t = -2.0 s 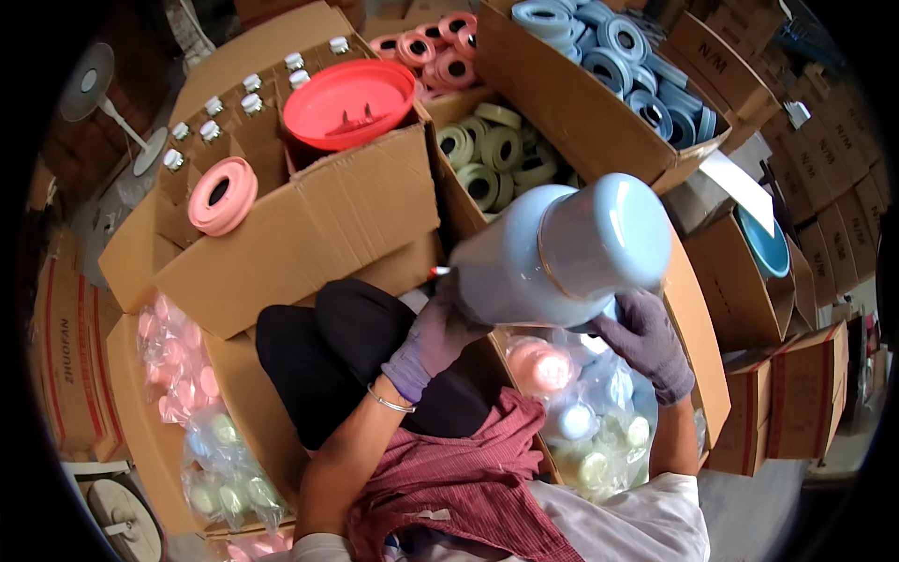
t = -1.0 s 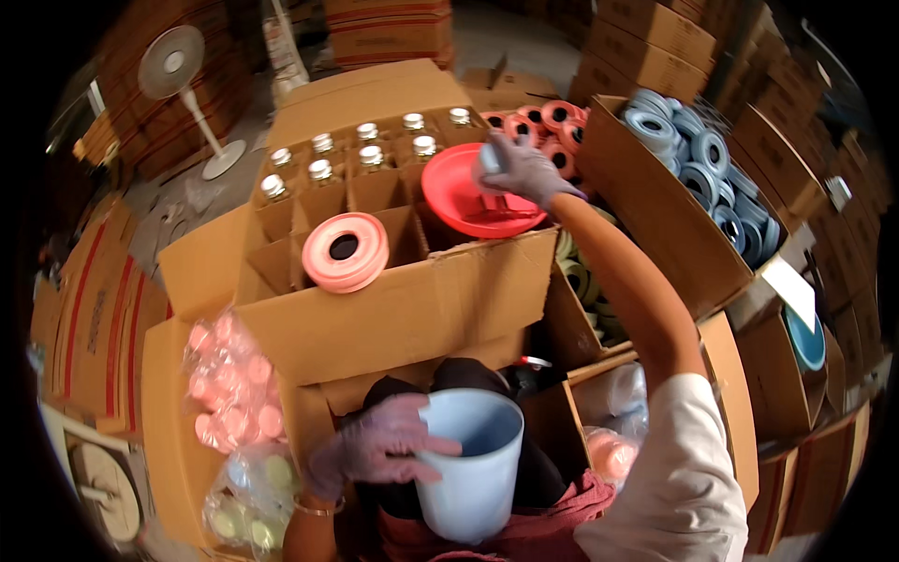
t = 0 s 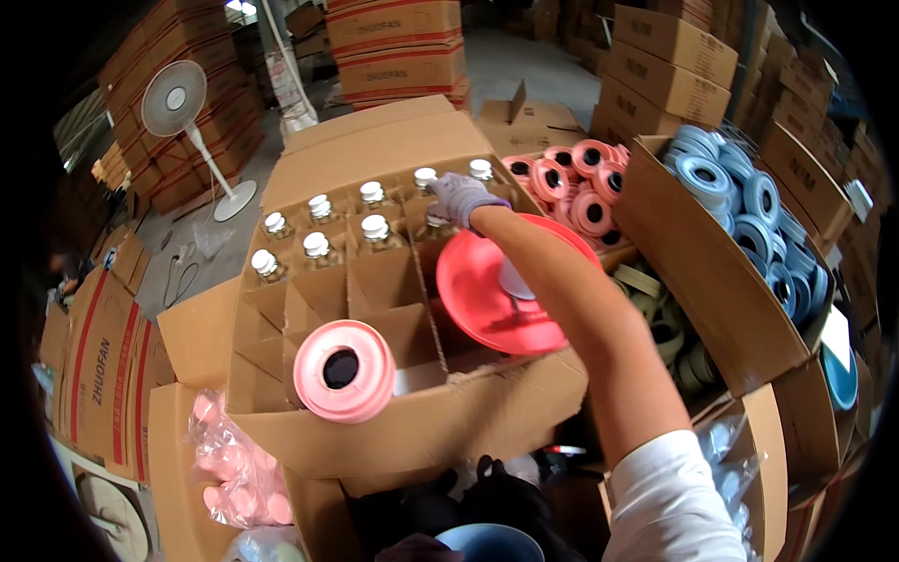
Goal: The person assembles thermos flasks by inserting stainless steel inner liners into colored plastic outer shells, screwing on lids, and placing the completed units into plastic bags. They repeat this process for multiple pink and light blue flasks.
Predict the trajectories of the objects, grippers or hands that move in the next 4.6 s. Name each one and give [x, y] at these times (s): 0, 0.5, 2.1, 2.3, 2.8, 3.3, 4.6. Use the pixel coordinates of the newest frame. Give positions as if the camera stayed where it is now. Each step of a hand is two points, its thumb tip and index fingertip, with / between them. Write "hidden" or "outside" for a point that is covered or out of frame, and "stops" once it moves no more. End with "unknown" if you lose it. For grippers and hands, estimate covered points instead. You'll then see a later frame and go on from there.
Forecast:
light blue flask shell: [489, 548] outside outside outside outside outside outside
silver liner with white stopper: [438, 221] [385, 174] outside [522, 539] [541, 548] outside outside
left hand: outside [400, 510]/[414, 481] [435, 548]/[396, 530] [448, 523]/[411, 499] [437, 528]/[410, 488] outside [443, 556]/[412, 502]
right hand: [427, 211]/[433, 192] [409, 139]/[429, 99] outside outside outside [622, 517]/[622, 504] [503, 536]/[478, 528]

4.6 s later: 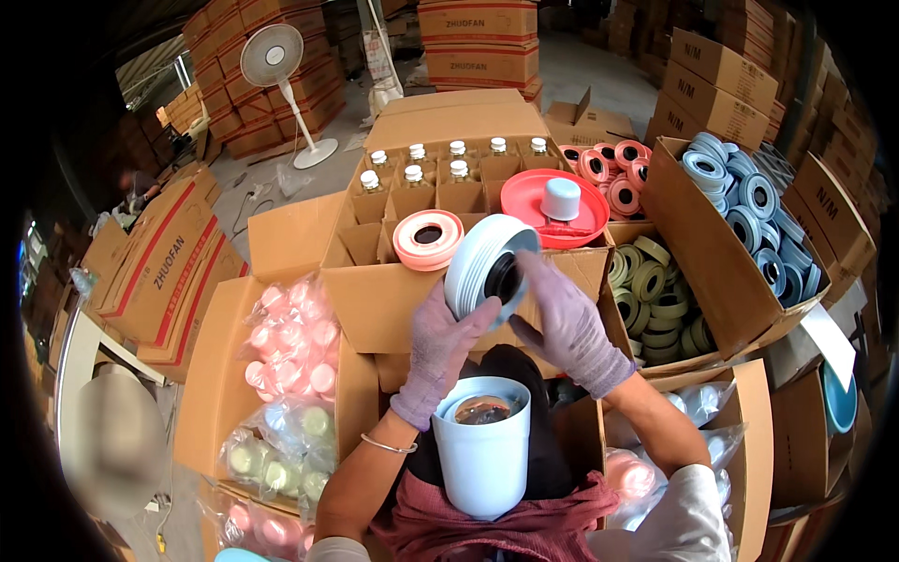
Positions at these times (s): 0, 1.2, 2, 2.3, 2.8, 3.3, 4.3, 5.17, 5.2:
light blue flask shell: [482, 452] [482, 452] [486, 469] [482, 478] [532, 474] [534, 416] [546, 406] [524, 439] [523, 445]
silver liner with white stopper: [482, 412] [482, 412] hidden hidden hidden [437, 394] hidden hidden hidden
light blue base ring: [492, 271] [513, 316] [488, 409] [488, 419] [604, 457] [606, 425] [615, 396] [598, 424] [596, 425]
left hand: [488, 296]/[476, 269] [519, 386]/[519, 311] [483, 439]/[486, 402] [469, 393]/[479, 365] [490, 462]/[495, 449] [520, 432]/[526, 423] [502, 404]/[505, 388] [464, 406]/[466, 404] [471, 412]/[472, 406]
right hand: [523, 320]/[513, 274] [511, 323]/[487, 306] [500, 365]/[466, 379] [519, 470]/[502, 433] [612, 428]/[592, 406] [594, 398]/[581, 382] [600, 378]/[596, 347] [595, 425]/[587, 362] [597, 442]/[585, 370]

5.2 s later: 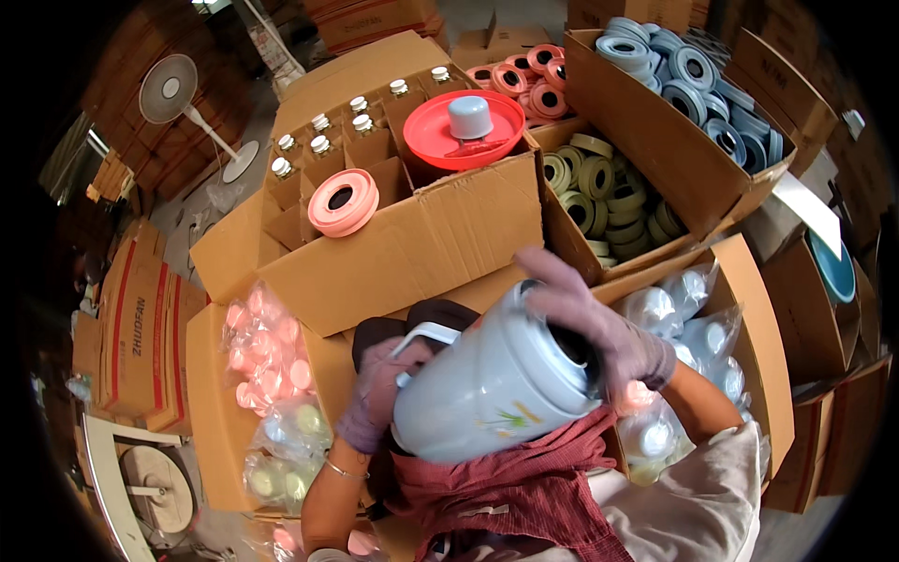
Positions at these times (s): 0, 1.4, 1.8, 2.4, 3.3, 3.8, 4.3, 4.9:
light blue flask shell: [485, 386] [284, 220] [296, 236] [311, 246] [372, 357] [369, 374] [397, 381] [471, 412]
light blue cup lid: [469, 117] [397, 182] [388, 248] [404, 272] [336, 422] [334, 427] [332, 432] [413, 321]
light blue base ring: [562, 344] [237, 219] [236, 233] [255, 231] [416, 308] [430, 349] [470, 342] [507, 484]
red two-pronged wrench: [476, 149] [476, 149] [476, 149] [476, 149] [453, 113] [422, 307] [460, 316] [483, 112]
left hand: [428, 363]/[429, 357] [314, 274]/[323, 247] [332, 289]/[333, 262] [347, 305]/[348, 281] [323, 358]/[334, 347] [361, 334]/[377, 329] [341, 358]/[351, 355] [465, 393]/[460, 371]
right hand: [564, 366]/[523, 287] [413, 218]/[400, 148] [408, 299]/[406, 222] [411, 311]/[433, 234] [455, 127]/[460, 126] [441, 329]/[416, 330] [454, 345]/[456, 328] [490, 119]/[492, 103]

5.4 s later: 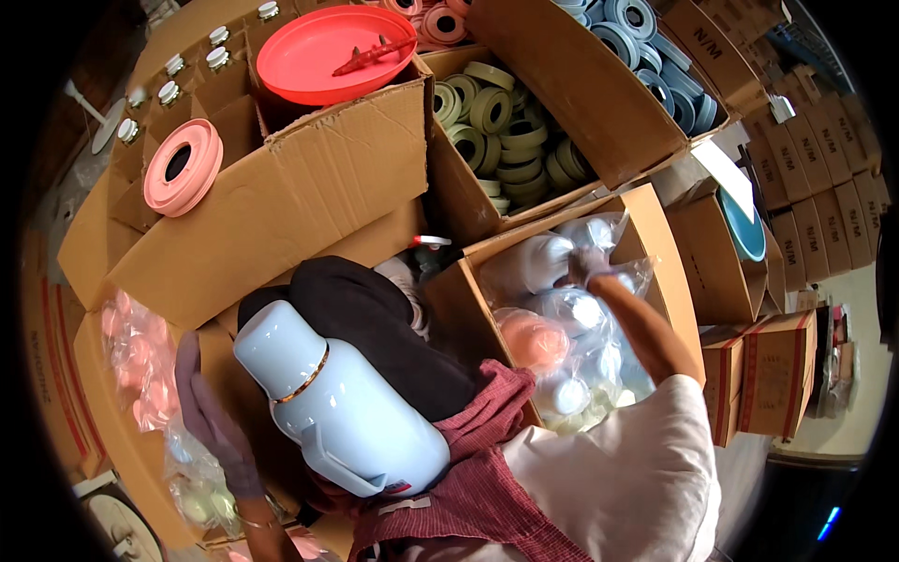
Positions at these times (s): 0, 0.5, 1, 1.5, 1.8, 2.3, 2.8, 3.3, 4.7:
light blue flask shell: [358, 424] [358, 424] [358, 424] [358, 424] [358, 424] [366, 451] [170, 461] [183, 449] [168, 457]
light blue cup lid: [279, 348] [279, 348] [279, 348] [279, 348] [279, 348] [271, 381] [151, 535] [156, 452] [157, 454]
clear plastic bag: [597, 267] [452, 189] [295, 167] [325, 202] [338, 314] [366, 402] [163, 485] [179, 452] [165, 456]
left hand: [199, 373]/[193, 339] [276, 277]/[272, 227] [277, 158]/[270, 140] [246, 286]/[233, 265] [356, 504]/[364, 491] [328, 441]/[293, 414] [203, 513]/[188, 503] [194, 464]/[187, 465] [161, 392]/[154, 408]
right hand: [572, 269]/[578, 260] [395, 70]/[383, 90] [177, 42]/outside [363, 200]/[362, 187] [391, 307]/[394, 271] [497, 434]/[488, 435] [262, 436]/[247, 433] [259, 377]/[240, 367] [338, 37]/[340, 23]

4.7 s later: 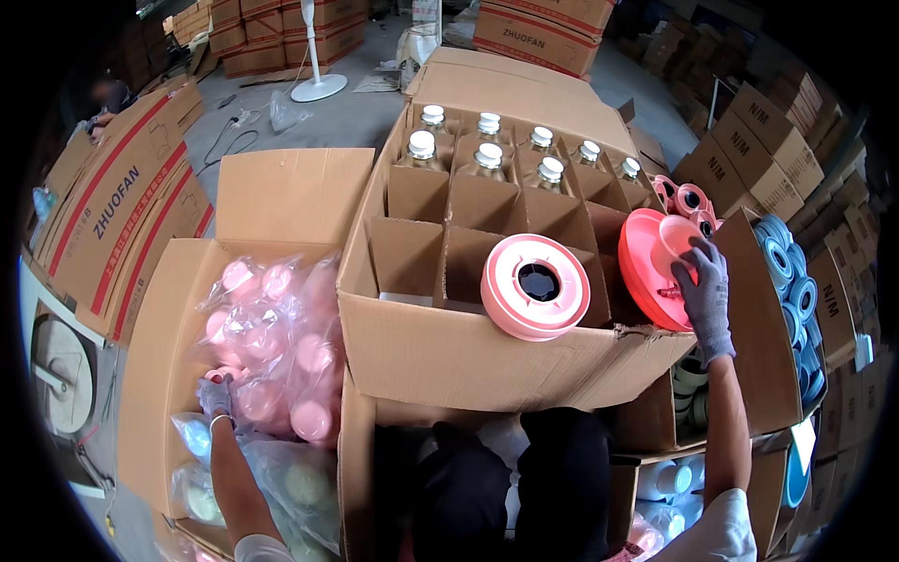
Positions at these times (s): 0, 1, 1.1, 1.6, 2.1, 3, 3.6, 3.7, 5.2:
pink flask shell: [225, 379] [584, 470] [579, 493] outside outside [550, 540] [546, 528] [547, 531] outside
pink cup lid: [678, 244] [664, 256] stops
silver liner with white stopper: [548, 178] [589, 137] [635, 136] [664, 455] [519, 519] [577, 482] [593, 503] [605, 509] hidden
pink base ring: [535, 285] [535, 285] [535, 285] [535, 285] [535, 285] [535, 285] [535, 285] [535, 285] [566, 508]
left hand: [224, 377]/[202, 379] outside outside [491, 475]/[523, 390] [496, 522]/[479, 468] [439, 496]/[432, 475] [396, 482]/[393, 466] [390, 475]/[386, 458] [565, 549]/[558, 493]
right hand: [675, 265]/[681, 254] [603, 109]/[626, 90] [656, 110]/[673, 91] [700, 451]/[750, 401] outside/[607, 545] outside/[707, 492] outside/[704, 513] outside/[705, 505] [607, 499]/[585, 491]

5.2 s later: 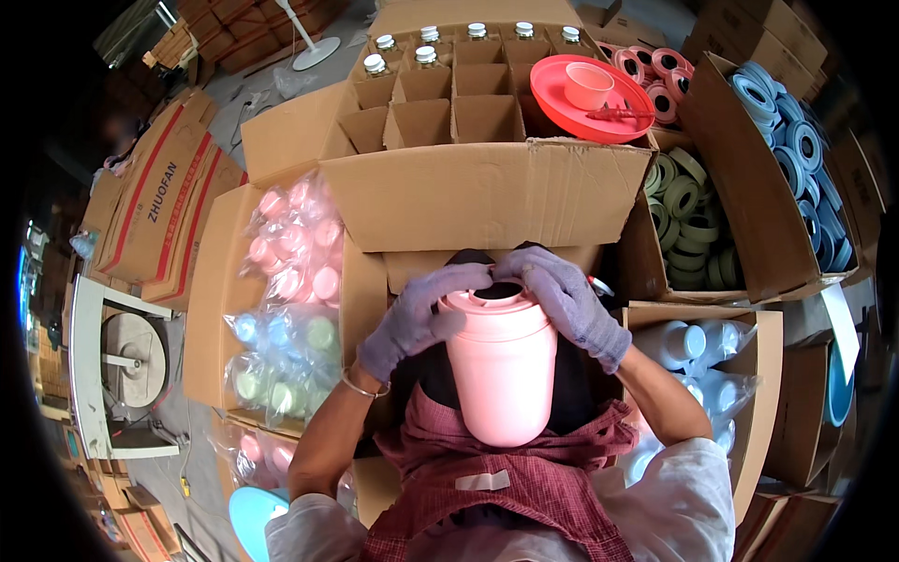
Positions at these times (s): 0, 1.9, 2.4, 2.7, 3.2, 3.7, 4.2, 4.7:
pink flask shell: [501, 377] [566, 378] [586, 362] [568, 360] [564, 274] [447, 66] [536, 94] [529, 118]
pink cup lid: [587, 84] [587, 84] [587, 84] [587, 84] [587, 84] [594, 88] [606, 194] [604, 229]
pink base ring: [496, 299] [636, 352] [642, 351] [634, 327] [613, 244] outside [460, 36] [444, 48]
left hand: [473, 324]/[480, 276] [517, 332]/[521, 317] [528, 348]/[535, 331] [503, 313]/[509, 304] [462, 268]/[458, 249] [421, 145]/[420, 119] [521, 177]/[524, 149] [485, 195]/[513, 171]
right hand: [522, 280]/[507, 277] [645, 347]/[638, 301] [635, 326]/[608, 306] [676, 354]/[641, 284] [614, 277]/[602, 205] [589, 103]/[603, 90] [582, 220]/[592, 190] [584, 249]/[612, 205]

